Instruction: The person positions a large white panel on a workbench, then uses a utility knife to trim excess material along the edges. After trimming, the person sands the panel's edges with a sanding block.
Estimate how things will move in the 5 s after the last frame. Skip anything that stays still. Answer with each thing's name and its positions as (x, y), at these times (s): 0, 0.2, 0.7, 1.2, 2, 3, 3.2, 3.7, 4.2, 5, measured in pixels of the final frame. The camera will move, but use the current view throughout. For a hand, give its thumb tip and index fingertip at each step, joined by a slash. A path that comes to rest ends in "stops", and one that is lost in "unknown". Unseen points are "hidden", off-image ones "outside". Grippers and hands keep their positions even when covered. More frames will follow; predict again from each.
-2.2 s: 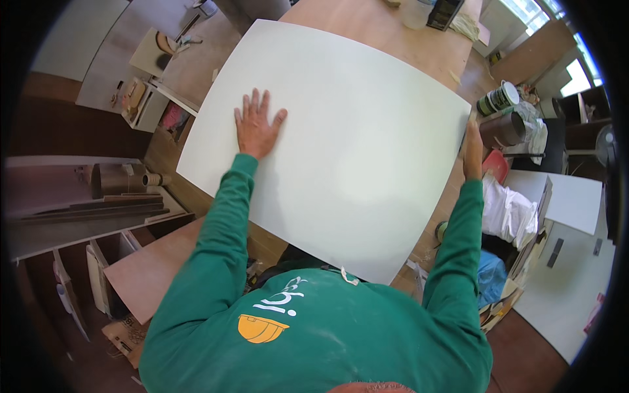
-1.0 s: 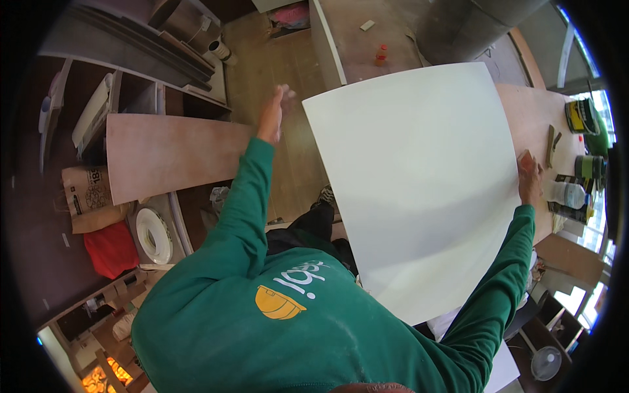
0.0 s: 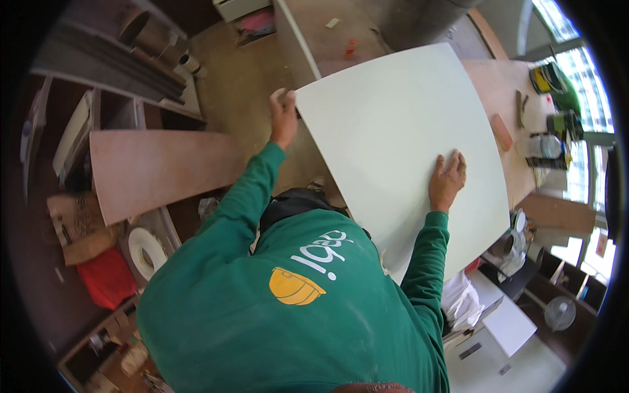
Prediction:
plain white panel: (408, 157) (405, 157) (417, 163) (413, 152) (205, 255) (160, 274) (148, 293) (167, 325) (217, 359) (178, 310)
left hand: (292, 94)/(285, 92) (295, 119)/(284, 111) (366, 67)/(351, 74) (265, 166)/(269, 162) (231, 324)/(227, 305) (237, 331)/(227, 318) (218, 338)/(210, 327) (205, 347)/(199, 338) (193, 349)/(190, 340) (199, 328)/(206, 323)
right hand: (442, 158)/(458, 151) (439, 204)/(455, 196) (470, 252)/(463, 250) (519, 258)/(520, 249) outside outside outside outside outside (152, 392)/(151, 389)

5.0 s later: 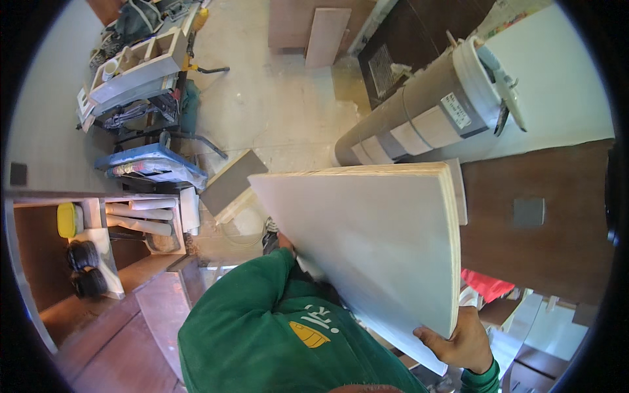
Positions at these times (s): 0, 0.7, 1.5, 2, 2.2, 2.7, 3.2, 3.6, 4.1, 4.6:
plain white panel: (369, 246) (295, 215) (342, 220) (350, 201) (352, 199) (358, 202) (368, 204) (368, 204) (368, 204) hidden
left hand: (296, 223)/(296, 228) (238, 216)/(239, 220) (244, 186)/(240, 189) (233, 204)/(230, 207) (236, 200)/(233, 202) (283, 197)/(280, 193) (360, 231)/(356, 227) (343, 301)/(345, 294) (376, 369)/(372, 364) (393, 369)/(394, 370)
right hand: (420, 337)/(423, 327) (332, 261)/(334, 253) (372, 240)/(375, 233) (382, 216)/(388, 208) (385, 214)/(391, 206) (399, 257)/(418, 254) (300, 331)/(296, 331) (309, 343)/(304, 340) (281, 360)/(284, 359) (322, 376)/(319, 373)

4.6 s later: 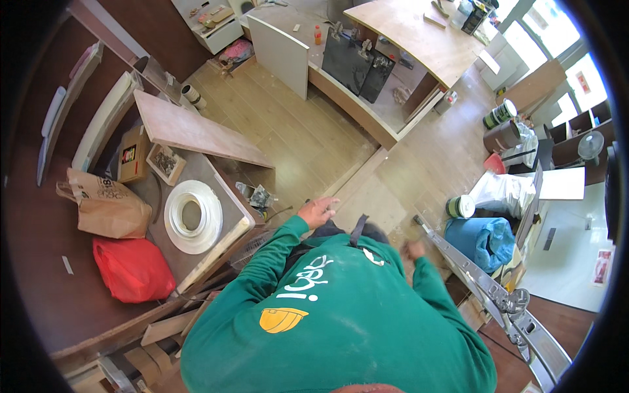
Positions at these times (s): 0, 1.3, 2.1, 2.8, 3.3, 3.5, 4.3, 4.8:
left hand: (333, 215)/(338, 201) (292, 87)/(291, 82) (280, 54)/(287, 52) (291, 54)/(293, 55) (304, 61)/(303, 63) (299, 64)/(299, 65) (289, 53)/(289, 54) (294, 59)/(298, 60)
right hand: (402, 245)/(401, 248) (367, 107)/(365, 111) (304, 129)/(305, 135) (314, 120)/(314, 125) (293, 150)/(293, 156) (299, 150)/(298, 155) (257, 106)/(258, 112) (316, 71)/(320, 76)

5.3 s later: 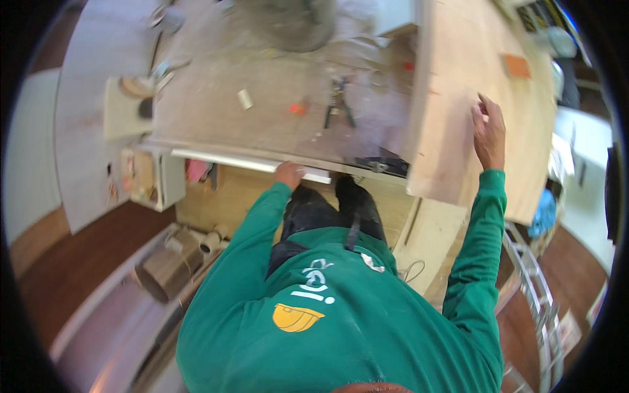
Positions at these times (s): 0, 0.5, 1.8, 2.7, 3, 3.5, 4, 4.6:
left hand: (304, 172)/(300, 168) (298, 175)/(297, 169) (257, 171)/(254, 167) (279, 210)/(282, 191) (277, 198)/(281, 190) (276, 200)/(278, 190) (313, 220)/(312, 212) (332, 238)/(334, 231)
right hand: (476, 110)/(480, 97) (449, 95)/(460, 82) (463, 85)/(477, 77) (290, 188)/(286, 190) (293, 197)/(273, 193) (288, 202)/(270, 198) (326, 237)/(307, 215) (344, 262)/(328, 238)

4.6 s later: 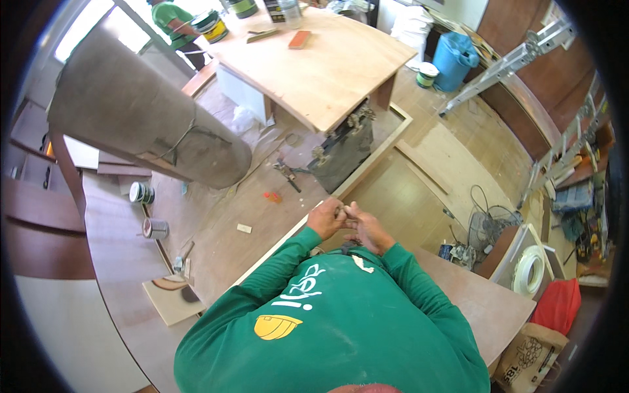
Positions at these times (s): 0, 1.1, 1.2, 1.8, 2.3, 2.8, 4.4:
white panel with yellow stain: (275, 249) (275, 249) (275, 249) (299, 238) (303, 231) (285, 254) (285, 254)
left hand: (344, 211)/(341, 209) (319, 223)/(317, 223) (324, 230)/(321, 229) (287, 255)/(286, 244) (290, 252)/(286, 246) (365, 235)/(360, 226) (383, 216)/(378, 216)
right hand: (352, 203)/(337, 210) (334, 225)/(332, 225) (332, 228)/(331, 228) (345, 249)/(343, 249) (375, 247)/(374, 252) (390, 221)/(370, 225) (416, 215)/(398, 214)

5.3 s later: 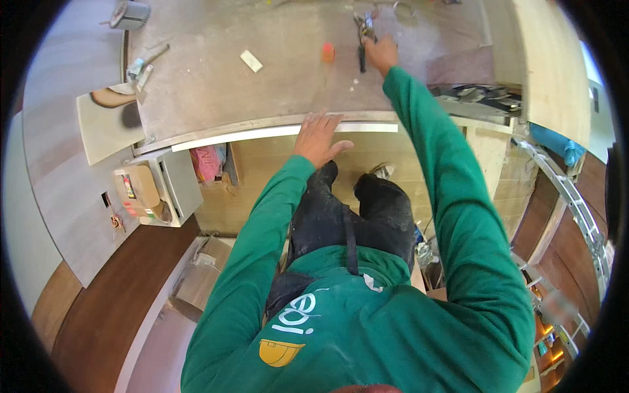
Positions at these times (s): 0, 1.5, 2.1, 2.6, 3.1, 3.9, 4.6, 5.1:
white panel with yellow stain: (285, 132) (297, 165) (292, 192) (299, 276) (507, 214) (524, 113) (565, 122) (551, 100)
wooden-handled flat knife: (371, 29) (385, 145) (399, 160) (501, 252) hidden (573, 172) (561, 249) (536, 264)
left hand: (346, 135)/(340, 116) (214, 172)/(203, 178) (187, 209)/(183, 212) (143, 332)/(155, 332) (158, 291)/(170, 271) (303, 121)/(297, 120) (547, 140)/(558, 110) (559, 195)/(558, 179)
right hand: (363, 39)/(383, 38) (376, 164)/(381, 166) (392, 185)/(396, 191) (472, 295)/(458, 272) (580, 285)/(590, 236) (561, 186)/(563, 166) (558, 235)/(556, 230) (535, 263)/(532, 249)

